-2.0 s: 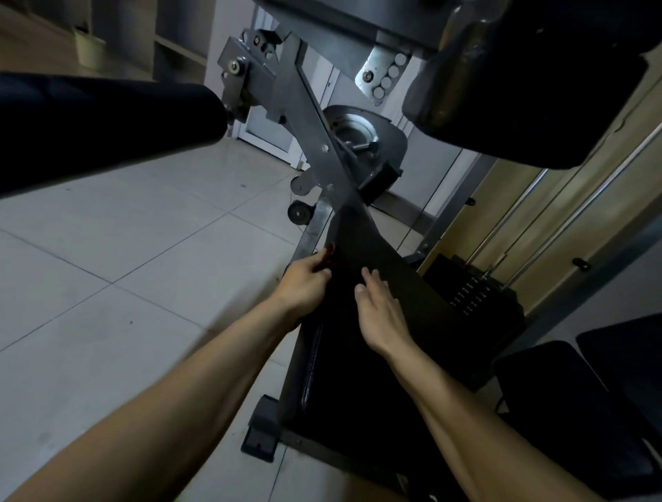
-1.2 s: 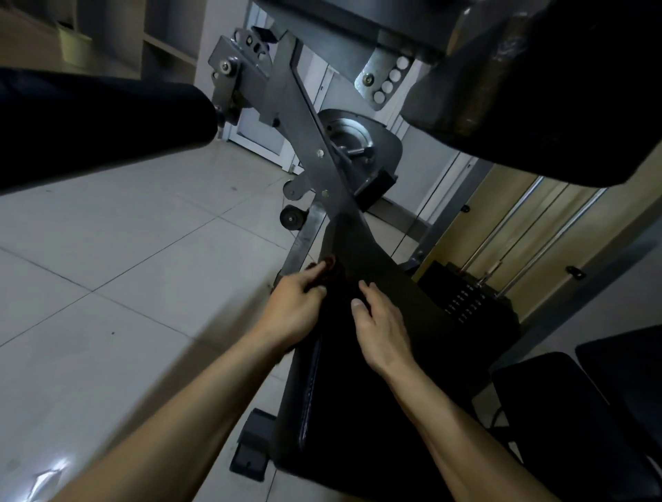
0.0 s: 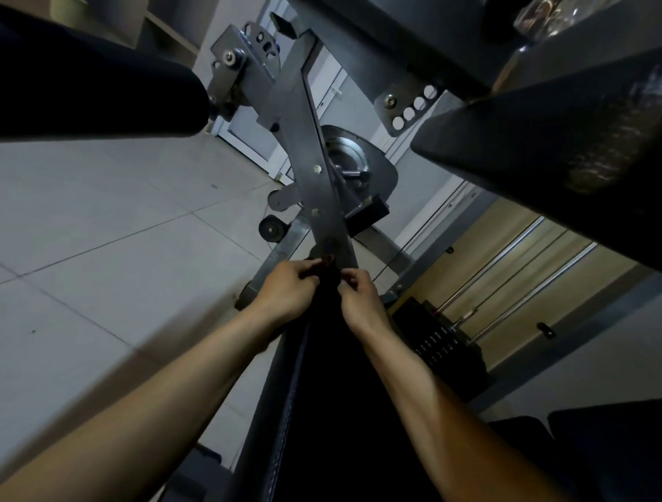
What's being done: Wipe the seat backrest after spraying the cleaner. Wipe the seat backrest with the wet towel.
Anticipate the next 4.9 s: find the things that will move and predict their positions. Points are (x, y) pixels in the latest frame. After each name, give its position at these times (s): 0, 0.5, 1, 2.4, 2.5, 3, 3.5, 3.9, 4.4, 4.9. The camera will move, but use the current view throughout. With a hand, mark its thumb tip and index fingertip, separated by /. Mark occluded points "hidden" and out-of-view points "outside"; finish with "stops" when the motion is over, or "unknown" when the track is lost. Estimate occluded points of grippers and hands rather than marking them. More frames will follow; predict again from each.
dark red towel: (327, 269) (335, 235) (342, 248) (316, 347) (315, 338) (275, 455) (49, 448) outside outside outside
left hand: (312, 282)/(325, 263) (326, 236)/(335, 231) (329, 247)/(345, 242) (299, 356)/(324, 335) (304, 345)/(326, 325) (250, 454)/(299, 422) (45, 420)/(87, 367) outside outside outside
right hand: (337, 279)/(336, 271) (344, 289)/(340, 279) (348, 293)/(346, 292) outside/(341, 404) outside/(341, 408) outside/(339, 369) outside/(110, 419) (60, 496)/outside outside outside

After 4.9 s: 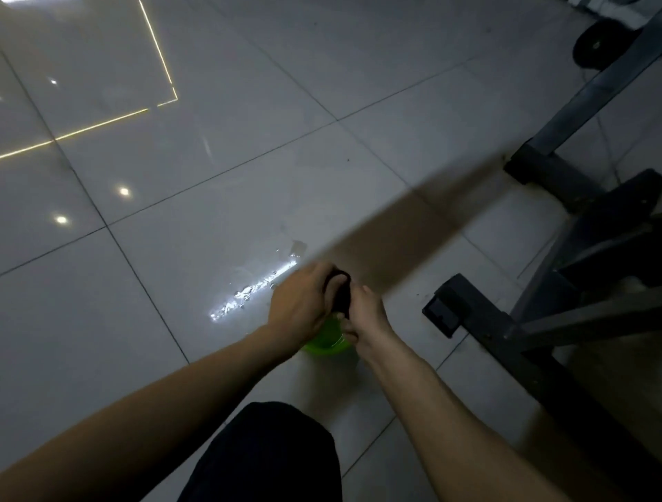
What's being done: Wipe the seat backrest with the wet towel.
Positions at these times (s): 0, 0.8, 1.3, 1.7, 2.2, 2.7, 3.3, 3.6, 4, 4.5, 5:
dark red towel: (340, 293) (330, 296) (328, 300) (336, 315) (341, 279) hidden hidden outside outside outside outside
left hand: (340, 276)/(336, 275) (328, 263)/(317, 293) (327, 265)/(333, 292) (336, 294)/(336, 306) (340, 228)/(320, 239) unknown
right hand: (352, 287)/(338, 296) (340, 253)/(332, 287) (333, 258)/(338, 277) (343, 285)/(343, 304) (347, 272)/(337, 272) unknown

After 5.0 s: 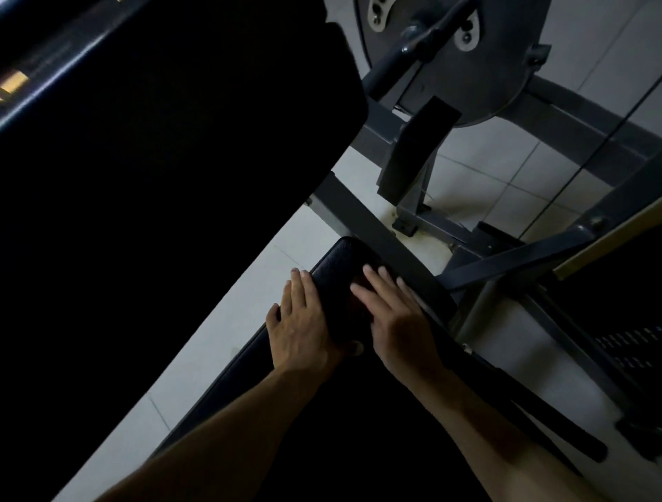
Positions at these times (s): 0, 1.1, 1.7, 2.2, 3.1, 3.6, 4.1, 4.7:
dark red towel: (364, 293) (352, 267) (358, 321) (373, 325) (417, 323) (398, 398) (489, 420) (498, 420)
left hand: (365, 341)/(302, 267) (334, 387)/(267, 309) (335, 387)/(267, 310) (367, 428)/(303, 328) (367, 435)/(305, 329) (370, 434)/(308, 330) (408, 465)/(376, 354) (423, 477)/(420, 375)
right hand: (372, 310)/(355, 281) (367, 282)/(359, 242) (365, 345)/(351, 302) (383, 347)/(378, 308) (426, 348)/(424, 303) (383, 413)/(389, 373) (478, 431)/(489, 399) (490, 423)/(509, 393)

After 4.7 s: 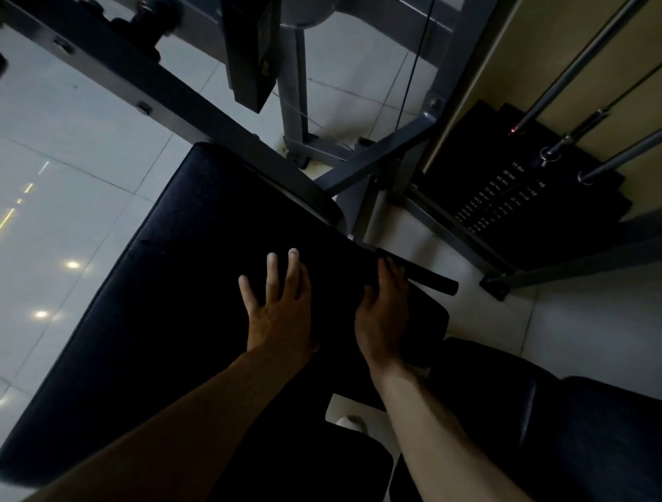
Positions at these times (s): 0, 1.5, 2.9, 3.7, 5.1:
dark red towel: (374, 283) (396, 339) (279, 312) (244, 261) (168, 198)
left hand: (320, 346)/(301, 262) (332, 358)/(300, 266) (256, 353)/(197, 262) (201, 357)/(112, 283) (176, 357)/(84, 292)
right hand: (368, 287)/(380, 259) (387, 345)/(409, 316) (278, 333)/(265, 299) (252, 279)/(250, 240) (182, 221)/(166, 177)

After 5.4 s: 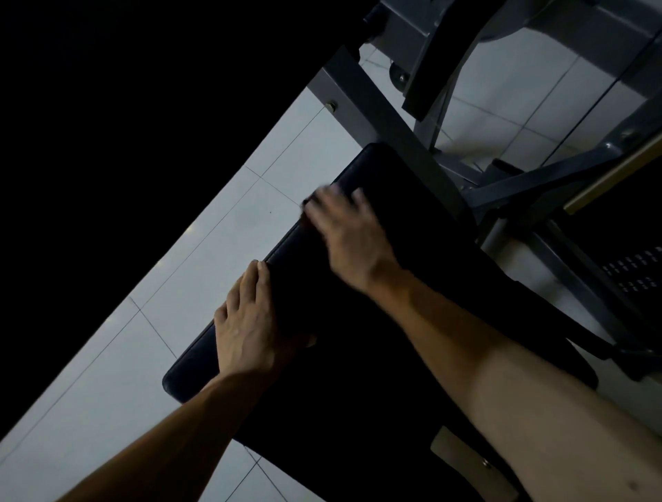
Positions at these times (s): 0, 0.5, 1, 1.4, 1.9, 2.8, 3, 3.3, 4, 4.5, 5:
dark red towel: (313, 210) (259, 282) (260, 278) (321, 270) (377, 265) (347, 366) (401, 331) (401, 350) (399, 413) (405, 438) (321, 401)
left hand: (316, 335)/(259, 257) (303, 365)/(222, 298) (302, 367)/(229, 299) (298, 365)/(250, 302) (346, 414)/(303, 321) (338, 399)/(303, 322) (367, 413)/(329, 329) (385, 421)/(345, 336) (380, 432)/(348, 353) (384, 460)/(355, 373) (306, 451)/(270, 384)
right hand: (335, 231)/(313, 195) (273, 308)/(259, 279) (279, 301)/(260, 269) (315, 285)/(327, 252) (378, 281)/(373, 245) (348, 385)/(339, 345) (411, 345)/(388, 316) (392, 364)/(397, 330) (401, 440)/(388, 399) (401, 466)/(396, 422) (335, 437)/(312, 411)

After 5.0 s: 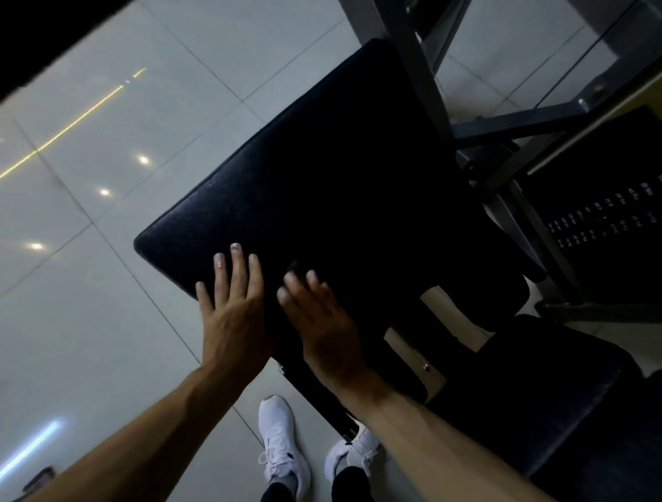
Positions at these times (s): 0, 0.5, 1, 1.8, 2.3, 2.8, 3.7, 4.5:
dark red towel: (296, 279) (267, 241) (232, 215) (255, 142) (242, 161) (145, 241) (261, 210) (254, 301)
left hand: (275, 325)/(248, 258) (252, 294)/(178, 222) (245, 291)/(178, 224) (253, 289)/(176, 225) (198, 291)/(146, 246) (161, 307)/(167, 253) (190, 285)/(182, 261) (228, 305)/(225, 289)
right hand: (305, 312)/(287, 286) (278, 263)/(268, 224) (246, 234)/(232, 204) (275, 169)/(260, 127) (261, 190)/(242, 150) (168, 260)/(135, 219) (275, 231)/(263, 192) (286, 331)/(246, 310)

